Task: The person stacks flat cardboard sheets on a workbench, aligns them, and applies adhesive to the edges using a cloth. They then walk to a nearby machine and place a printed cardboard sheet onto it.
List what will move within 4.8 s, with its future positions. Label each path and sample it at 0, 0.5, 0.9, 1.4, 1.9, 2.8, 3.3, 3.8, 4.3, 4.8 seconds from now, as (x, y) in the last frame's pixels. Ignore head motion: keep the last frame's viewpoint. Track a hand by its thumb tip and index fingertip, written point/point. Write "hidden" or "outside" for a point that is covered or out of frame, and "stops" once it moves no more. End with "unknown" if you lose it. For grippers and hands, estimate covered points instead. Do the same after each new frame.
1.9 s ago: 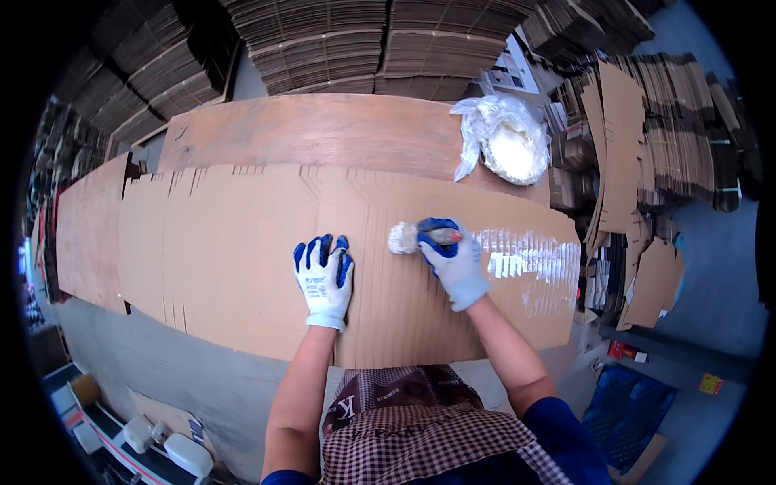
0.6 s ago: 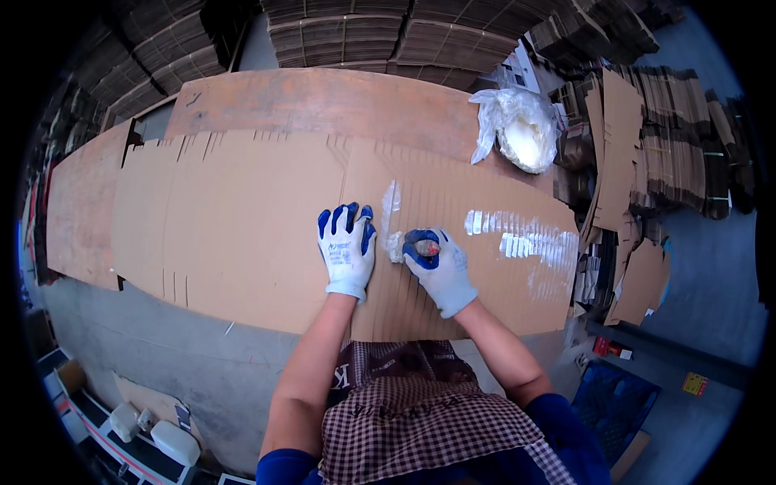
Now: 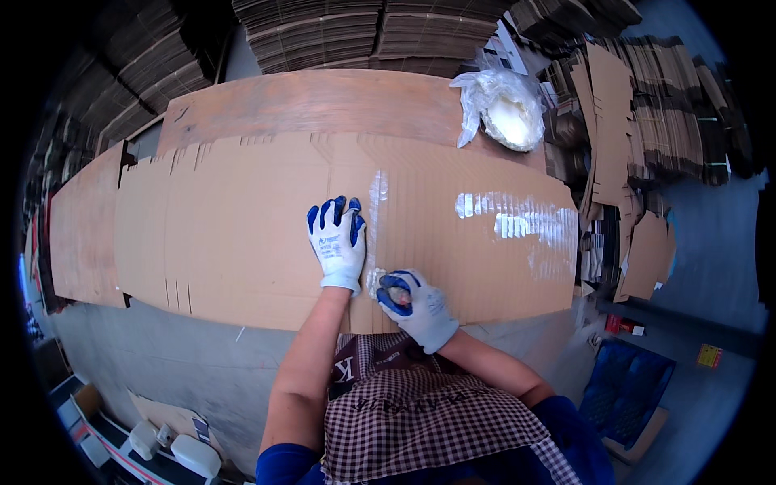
glue brush with white head and red-tipped handle: (387, 289) (432, 289) (479, 284) (537, 284) (525, 240) (539, 256) (540, 235) (438, 199) (412, 181) (395, 175)
left hand: (359, 223)/(355, 208) (356, 224)/(352, 210) (349, 222)/(348, 205) (342, 221)/(340, 207) (342, 224)/(342, 204) (345, 223)/(342, 208) (349, 224)/(348, 209) (356, 226)/(352, 211) stops
right hand: (385, 300)/(392, 276) (425, 298)/(440, 277) (474, 303)/(481, 284) (526, 301)/(533, 286) (513, 257)/(521, 238) (529, 267)/(534, 259) (532, 239)/(536, 229) (427, 207)/(441, 194) (402, 189)/(417, 172) (392, 177)/(407, 163)

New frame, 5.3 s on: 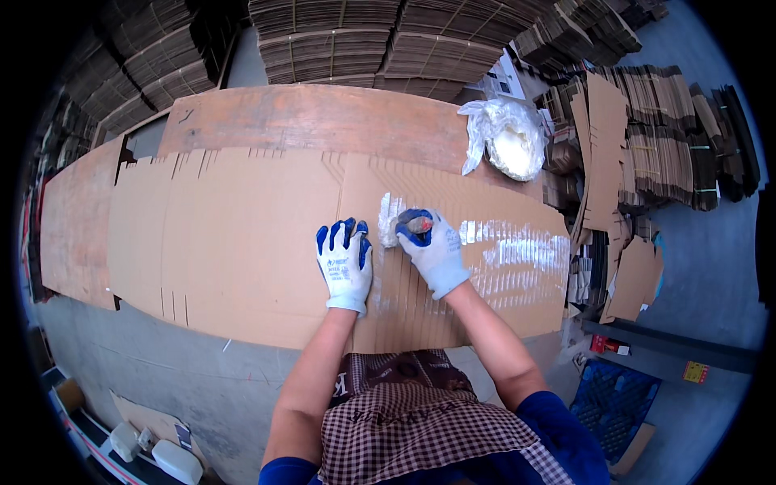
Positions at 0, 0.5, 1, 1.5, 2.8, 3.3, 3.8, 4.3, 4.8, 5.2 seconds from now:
glue brush with white head and red-tipped handle: (404, 228) (398, 263) (393, 306) (411, 274) (409, 203) (413, 211) (446, 212) (454, 239) (399, 287) (404, 291)
right hand: (399, 234)/(410, 220) (392, 272)/(403, 253) (390, 314)/(398, 294) (401, 292)/(409, 267) (404, 210)/(413, 195) (407, 213)/(423, 204) (444, 215)/(460, 211) (436, 248)/(447, 235) (400, 293)/(407, 273) (408, 304)/(415, 285)

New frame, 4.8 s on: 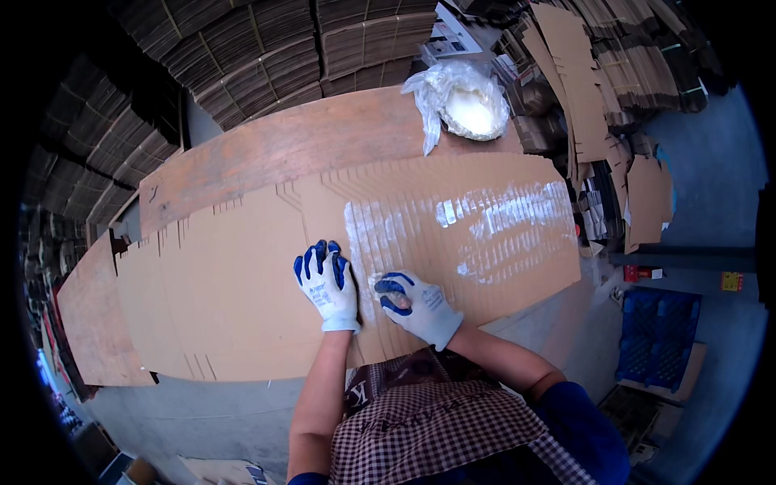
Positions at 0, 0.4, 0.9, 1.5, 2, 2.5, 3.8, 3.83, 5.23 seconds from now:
glue brush with white head and red-tipped handle: (388, 292) (394, 295) (416, 316) (447, 244) (483, 216) (414, 262) outside outside outside
left hand: (343, 265)/(335, 248) (343, 265)/(334, 249) (340, 265)/(332, 249) (340, 266)/(333, 249) (338, 262)/(331, 249) (355, 264)/(345, 254) (523, 458)/(523, 459) (522, 459)/(522, 461) outside
right hand: (391, 298)/(392, 276) (402, 306)/(403, 286) (410, 331)/(417, 305) (442, 260)/(455, 237) (468, 217)/(474, 210) (410, 262)/(418, 251) outside outside outside

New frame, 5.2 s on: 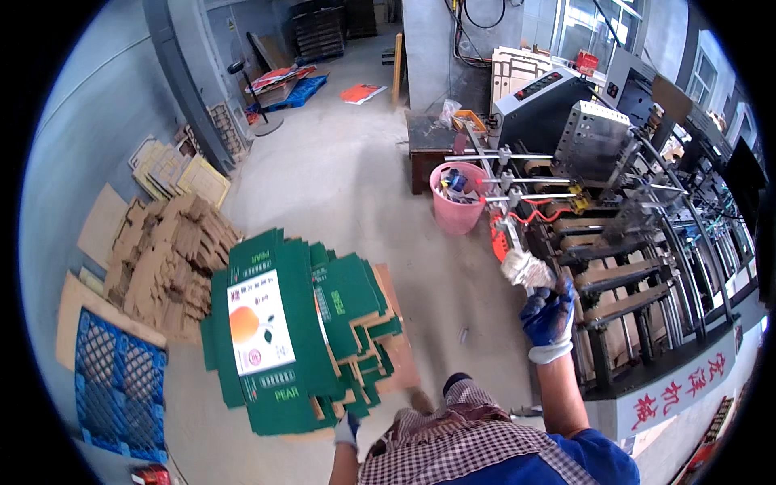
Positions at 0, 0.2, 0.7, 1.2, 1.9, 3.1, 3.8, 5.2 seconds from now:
glue brush with white head and red-tipped handle: (537, 283) (533, 179) (467, 87) (409, 73) (348, 63) (376, 33) (397, 30) (424, 28)
left hand: (349, 409)/(355, 408) (370, 320)/(368, 323) (342, 273)/(347, 283) (318, 194)/(324, 200) (307, 147)/(310, 150) (368, 46)/(370, 48) (379, 37)/(381, 38) (448, 42)/(452, 45)
right hand: (568, 276)/(555, 279) (555, 179)/(542, 182) (482, 84)/(473, 85) (418, 71)/(414, 73) (352, 60)/(349, 63) (372, 34)/(374, 35) (393, 30)/(396, 32) (422, 28)/(424, 30)

